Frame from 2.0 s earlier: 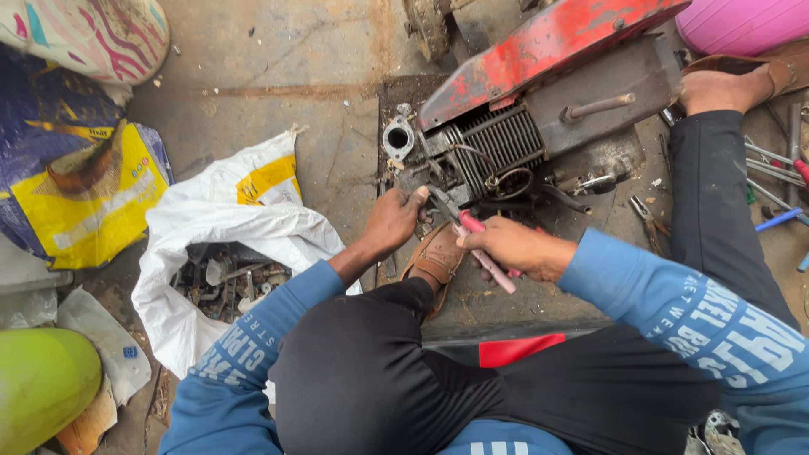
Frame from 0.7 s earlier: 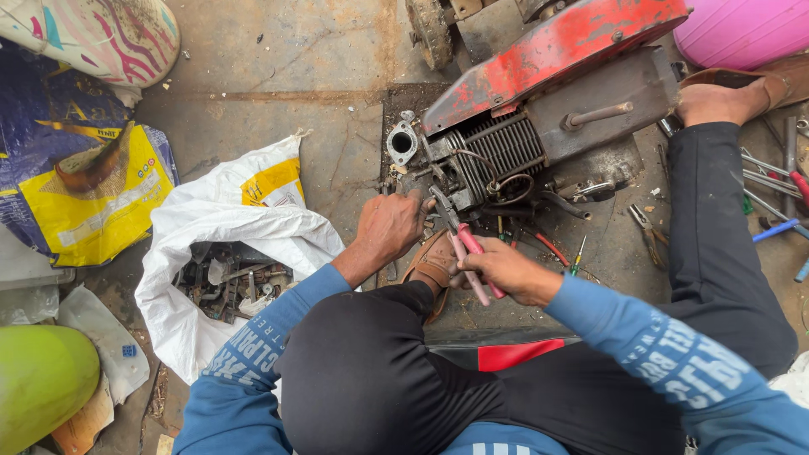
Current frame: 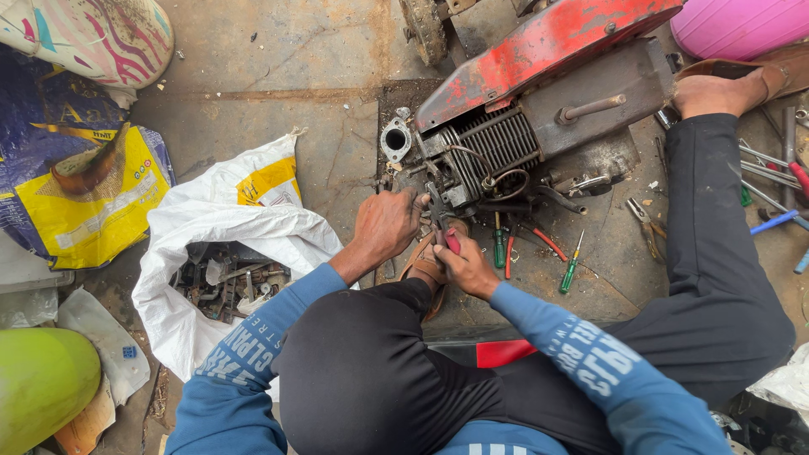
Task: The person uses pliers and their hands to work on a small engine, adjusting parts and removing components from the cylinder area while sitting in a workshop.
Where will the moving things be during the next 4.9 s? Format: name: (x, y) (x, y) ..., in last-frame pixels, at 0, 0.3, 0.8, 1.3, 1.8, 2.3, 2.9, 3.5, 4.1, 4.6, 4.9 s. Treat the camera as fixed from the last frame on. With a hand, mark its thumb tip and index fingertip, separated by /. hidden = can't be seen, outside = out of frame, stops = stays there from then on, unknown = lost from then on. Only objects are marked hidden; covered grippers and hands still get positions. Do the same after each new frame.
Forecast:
pink-handled pliers: (446, 233) (469, 224) (439, 236) (460, 232) (438, 238) (460, 243) (444, 240) (447, 244) (447, 251) (445, 241) (458, 241)
left hand: (428, 197)/(411, 208) (429, 195)/(409, 211) (418, 215)/(412, 208) (424, 198)/(409, 206) (426, 198)/(415, 216) (421, 202)/(421, 224) (415, 216)/(408, 211) (420, 193)/(418, 218) (410, 211)/(405, 207) (419, 209)/(405, 208) (420, 192)/(416, 213)
right hand: (436, 248)/(440, 255) (464, 234)/(475, 249) (429, 249)/(423, 243) (448, 251)/(459, 263) (427, 248)/(425, 244) (453, 253)/(462, 269) (433, 251)/(433, 249) (444, 265)/(434, 252) (446, 275)/(435, 256) (437, 255)/(435, 251) (454, 257)/(451, 260)

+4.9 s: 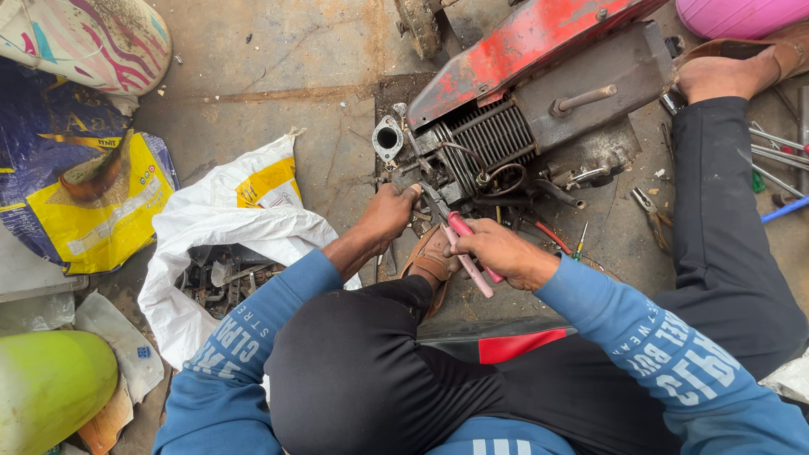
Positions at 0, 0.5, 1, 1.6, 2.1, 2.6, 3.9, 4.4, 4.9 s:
pink-handled pliers: (458, 233) (454, 233) (452, 259) (492, 285) (488, 293) (487, 294) (486, 298) (482, 294) (483, 290)
left hand: (419, 184)/(416, 206) (412, 203)/(406, 200) (415, 192)/(406, 202) (411, 208)/(402, 209) (422, 200)/(402, 213) (422, 198)/(404, 219) (423, 204)/(403, 209) (417, 196)/(402, 215) (416, 193)/(401, 216)
right hand: (453, 249)/(451, 252) (445, 248)/(440, 249) (464, 283)/(451, 262) (505, 305)/(489, 285) (500, 313)/(484, 299) (499, 310)/(490, 305) (501, 306)/(472, 290) (499, 305)/(471, 287) (501, 301)/(472, 281)

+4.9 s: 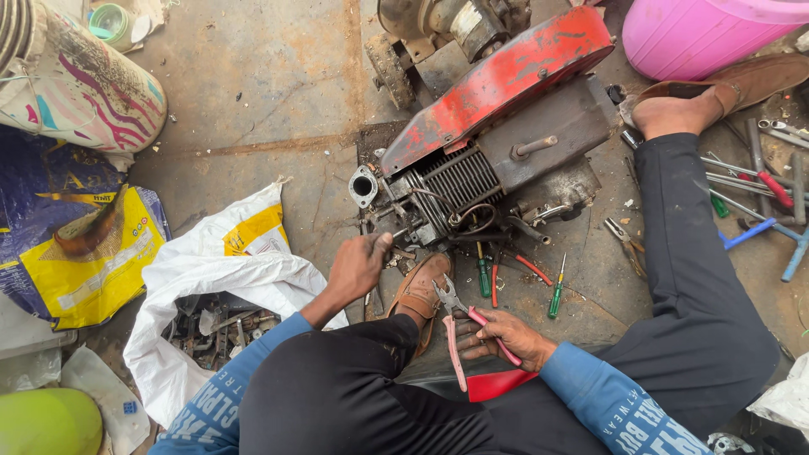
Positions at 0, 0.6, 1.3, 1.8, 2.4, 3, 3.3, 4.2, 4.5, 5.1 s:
pink-handled pliers: (464, 322) (466, 320) (468, 321) (466, 321) (462, 323) (458, 323) (461, 320) (467, 324) (462, 316) (444, 303)
left hand: (392, 233)/(380, 254) (392, 231)/(382, 254) (395, 233)/(383, 254) (392, 237)/(379, 251) (379, 246)/(365, 252) (383, 257)/(370, 247) (420, 265)/(421, 255) outside (345, 151)/(334, 113) (386, 233)/(376, 209)
right hand: (481, 333)/(454, 314) (480, 331)/(456, 313) (481, 335)/(457, 318) (480, 336)/(456, 318) (477, 336)/(454, 318) (469, 334)/(446, 322) (464, 332)/(452, 328) (468, 332)/(460, 328) (462, 327)/(451, 318) (439, 321)/(440, 326)

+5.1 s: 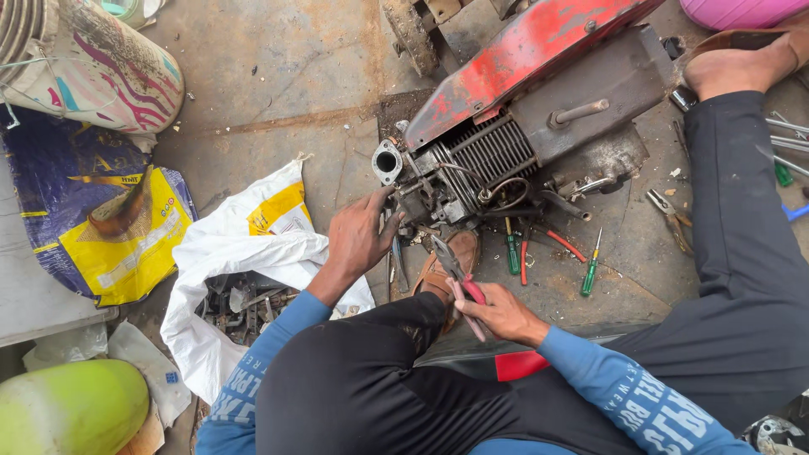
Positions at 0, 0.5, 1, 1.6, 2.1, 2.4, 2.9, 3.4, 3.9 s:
pink-handled pliers: (463, 286) (426, 244) (423, 243) (431, 240) (434, 240) (419, 244) (445, 231) (424, 243) (439, 238)
left hand: (401, 216)/(390, 191) (399, 211)/(393, 196) (399, 212)/(393, 198) (401, 212)/(390, 204) (402, 213)/(390, 205) (402, 214)/(390, 206) (403, 209)/(389, 209) (403, 210)/(389, 213) (398, 209)/(386, 206)
right hand: (459, 304)/(459, 309) (421, 258)/(425, 249) (417, 253)/(423, 247) (423, 262)/(426, 265) (424, 262)/(425, 261) (406, 261)/(408, 256) (438, 248)/(447, 261) (414, 260)/(416, 253) (430, 254)/(433, 262)

